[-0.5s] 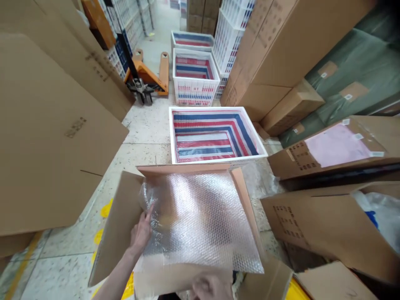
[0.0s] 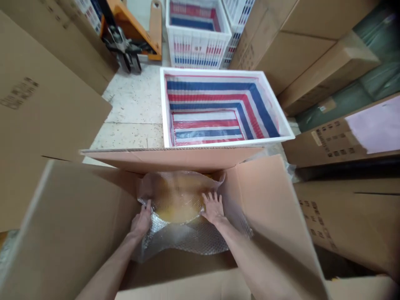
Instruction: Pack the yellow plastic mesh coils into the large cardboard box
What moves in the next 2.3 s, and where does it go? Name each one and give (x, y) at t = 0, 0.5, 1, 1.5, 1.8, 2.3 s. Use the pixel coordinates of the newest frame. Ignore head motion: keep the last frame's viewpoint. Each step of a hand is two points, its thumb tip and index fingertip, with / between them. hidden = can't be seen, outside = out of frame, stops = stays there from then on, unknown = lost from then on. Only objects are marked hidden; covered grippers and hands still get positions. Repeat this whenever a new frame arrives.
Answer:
clear bubble wrap sheet: (184, 212) (183, 202) (185, 203) (185, 201) stops
left hand: (146, 217)/(150, 202) (157, 210)/(158, 211) (165, 207)/(165, 196) (164, 220)/(164, 201) (162, 219)/(163, 201) (163, 222)/(164, 207)
right hand: (201, 214)/(202, 193) (204, 197)/(203, 180) (206, 188)/(204, 173) (204, 200)/(204, 183) (209, 211)/(206, 191) (204, 209)/(204, 198)

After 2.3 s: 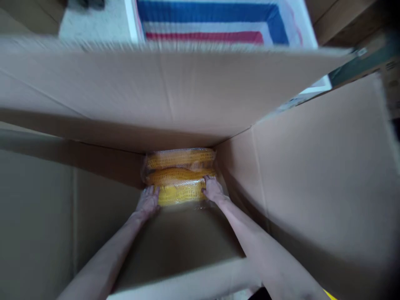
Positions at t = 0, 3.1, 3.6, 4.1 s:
yellow plastic mesh coil: hidden hidden (249, 206) (238, 202)

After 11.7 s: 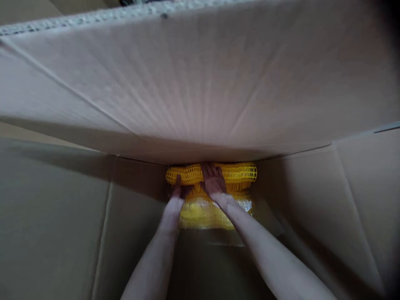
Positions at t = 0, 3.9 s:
yellow plastic mesh coil: (211, 173) outside

